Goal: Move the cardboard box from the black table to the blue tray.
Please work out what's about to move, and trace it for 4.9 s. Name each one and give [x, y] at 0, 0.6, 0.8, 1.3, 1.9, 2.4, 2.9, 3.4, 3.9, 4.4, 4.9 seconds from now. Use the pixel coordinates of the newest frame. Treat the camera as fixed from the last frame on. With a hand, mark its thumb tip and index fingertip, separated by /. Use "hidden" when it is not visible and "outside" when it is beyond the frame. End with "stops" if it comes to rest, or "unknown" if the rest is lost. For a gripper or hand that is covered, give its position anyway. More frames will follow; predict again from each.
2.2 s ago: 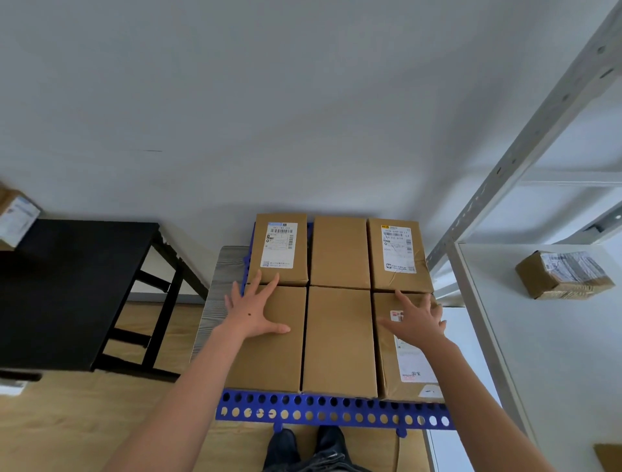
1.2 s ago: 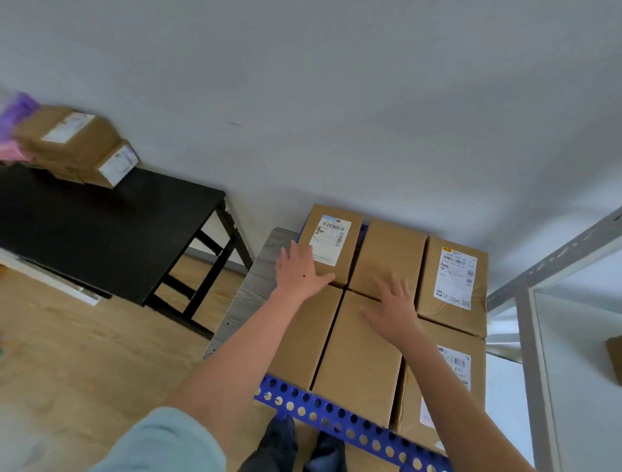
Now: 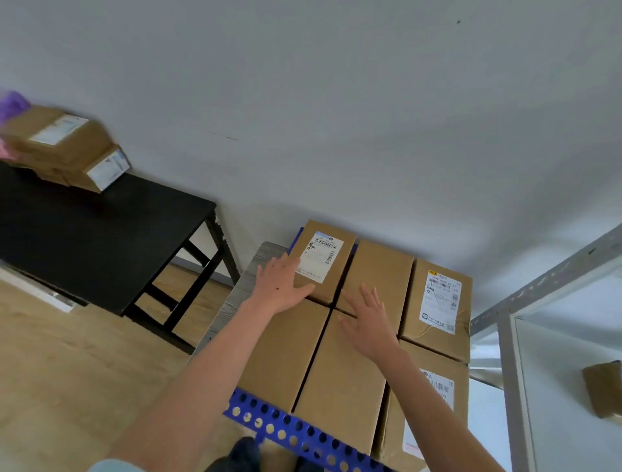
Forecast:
small cardboard box with top shipping label: [68, 139] [68, 139] [68, 139] [68, 139] [68, 139] [68, 139] [68, 139] [65, 143] [58, 152] [43, 138] [42, 149]
left hand: [313, 284]/[302, 256] [130, 300]/[134, 290] [26, 298]/[32, 287] outside outside outside [22, 145]/[20, 134] [22, 140]/[21, 142] [20, 145]/[22, 153] outside/[10, 134] outside/[15, 134]
right hand: [339, 315]/[343, 288] [196, 288]/[196, 274] [103, 282]/[98, 270] outside outside [30, 155]/[40, 141] [47, 149]/[76, 142] [40, 149]/[67, 148] [45, 152]/[52, 150] outside/[42, 142] outside/[40, 158]

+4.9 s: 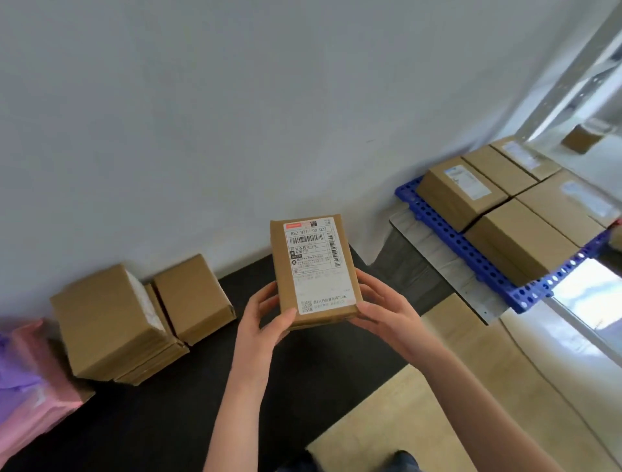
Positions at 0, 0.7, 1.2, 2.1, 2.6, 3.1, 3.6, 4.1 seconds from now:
small cardboard box with top shipping label: [316, 270] [576, 308] outside outside outside [604, 163] [554, 144] [543, 149]
left hand: [300, 310]/[282, 281] [579, 341]/[535, 309] outside outside outside [609, 177]/[600, 175] [555, 155]/[543, 156] [542, 162]/[533, 161]
right hand: [350, 301]/[346, 270] outside/[614, 316] outside outside outside outside/[621, 159] [580, 149]/[574, 138] [568, 153]/[557, 146]

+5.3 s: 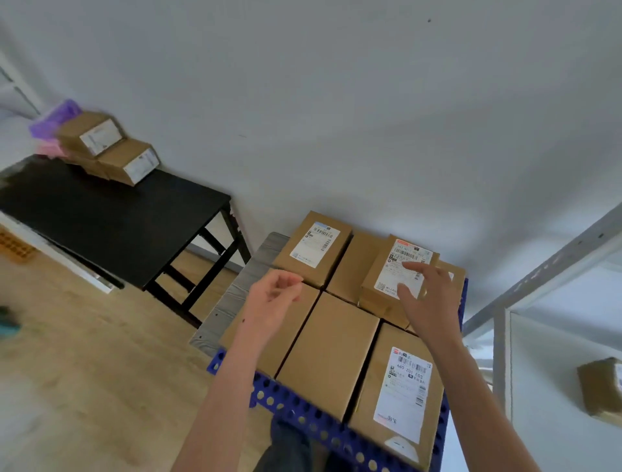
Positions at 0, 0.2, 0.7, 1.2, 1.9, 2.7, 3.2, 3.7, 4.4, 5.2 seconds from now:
small cardboard box with side label: [129, 162] [129, 162] [129, 162] [129, 162] [129, 162] [129, 162] [129, 162] [133, 162] [133, 179] [109, 147]
left hand: [299, 288]/[303, 283] [270, 295]/[273, 288] [126, 286]/[128, 280] [5, 304]/[2, 300] [9, 210]/[10, 205] [55, 150]/[56, 146] [90, 161]/[98, 156] [102, 166]/[108, 167] [105, 168]/[107, 179] [65, 135]/[85, 138]
right hand: [401, 285]/[402, 262] [369, 286]/[366, 264] [221, 279]/[209, 266] [81, 288]/[63, 284] [73, 208]/[58, 202] [87, 160]/[78, 154] [101, 159]/[101, 154] [109, 165]/[128, 160] [120, 175]/[134, 179] [85, 138]/[108, 137]

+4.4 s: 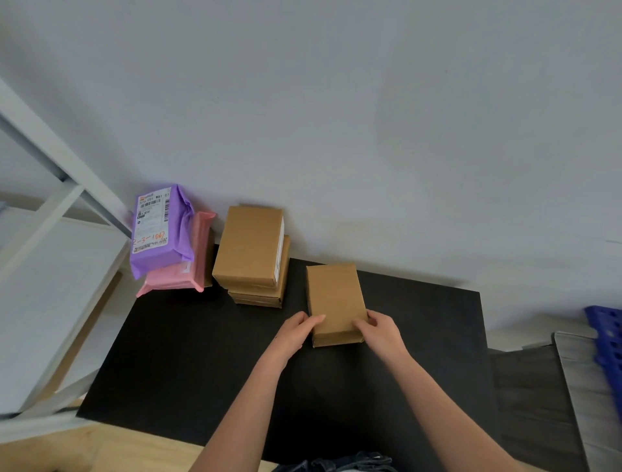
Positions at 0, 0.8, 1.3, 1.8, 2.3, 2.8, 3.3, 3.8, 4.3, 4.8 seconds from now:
small cardboard box with side label: [336, 304] [362, 292] [437, 341] outside outside outside outside outside outside outside
left hand: [324, 313]/[319, 325] [340, 317]/[329, 291] [411, 376]/[401, 323] outside outside outside outside outside outside outside
right hand: [354, 319]/[358, 311] [389, 316]/[396, 290] [473, 399]/[479, 350] outside outside outside outside outside outside outside

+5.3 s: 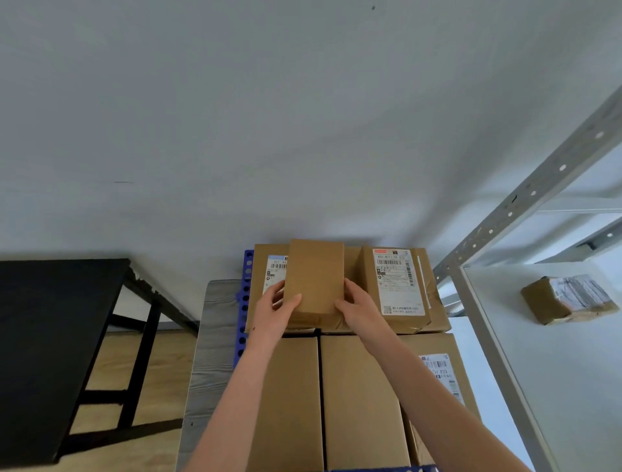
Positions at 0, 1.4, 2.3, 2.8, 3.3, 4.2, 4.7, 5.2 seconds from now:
small cardboard box with side label: [315, 282] [329, 288] stops
left hand: [299, 292]/[286, 277] [328, 288]/[296, 266] [266, 409]/[265, 401] outside outside outside outside outside
right hand: [335, 299]/[331, 277] [404, 283]/[420, 261] [360, 341]/[352, 328] outside outside outside outside outside

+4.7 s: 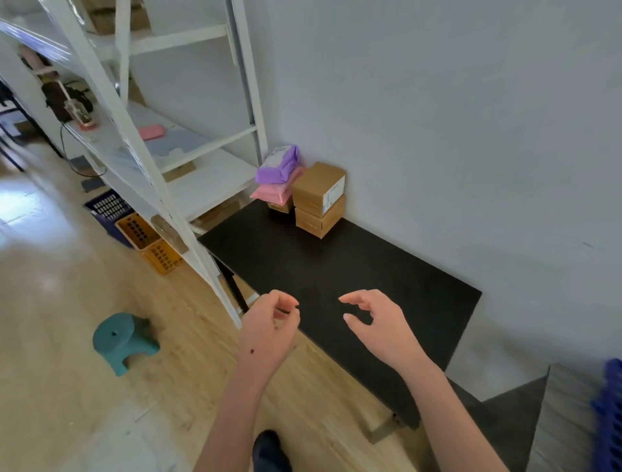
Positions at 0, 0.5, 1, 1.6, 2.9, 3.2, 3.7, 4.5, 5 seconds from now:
small cardboard box with side label: [319, 188] [319, 188] [319, 188] [319, 188] [318, 170] [321, 173] [331, 227] outside outside
left hand: [297, 309]/[300, 305] [230, 235]/[231, 229] [246, 197]/[247, 191] [296, 191]/[292, 176] [291, 166]/[299, 167] [291, 171]/[303, 173] [308, 231]/[321, 225] [362, 462]/[378, 433] outside
right hand: [341, 315]/[337, 300] [271, 250]/[266, 238] [279, 213]/[277, 201] [310, 200]/[329, 186] [317, 178]/[325, 182] [309, 176]/[326, 183] [301, 223]/[329, 230] outside outside

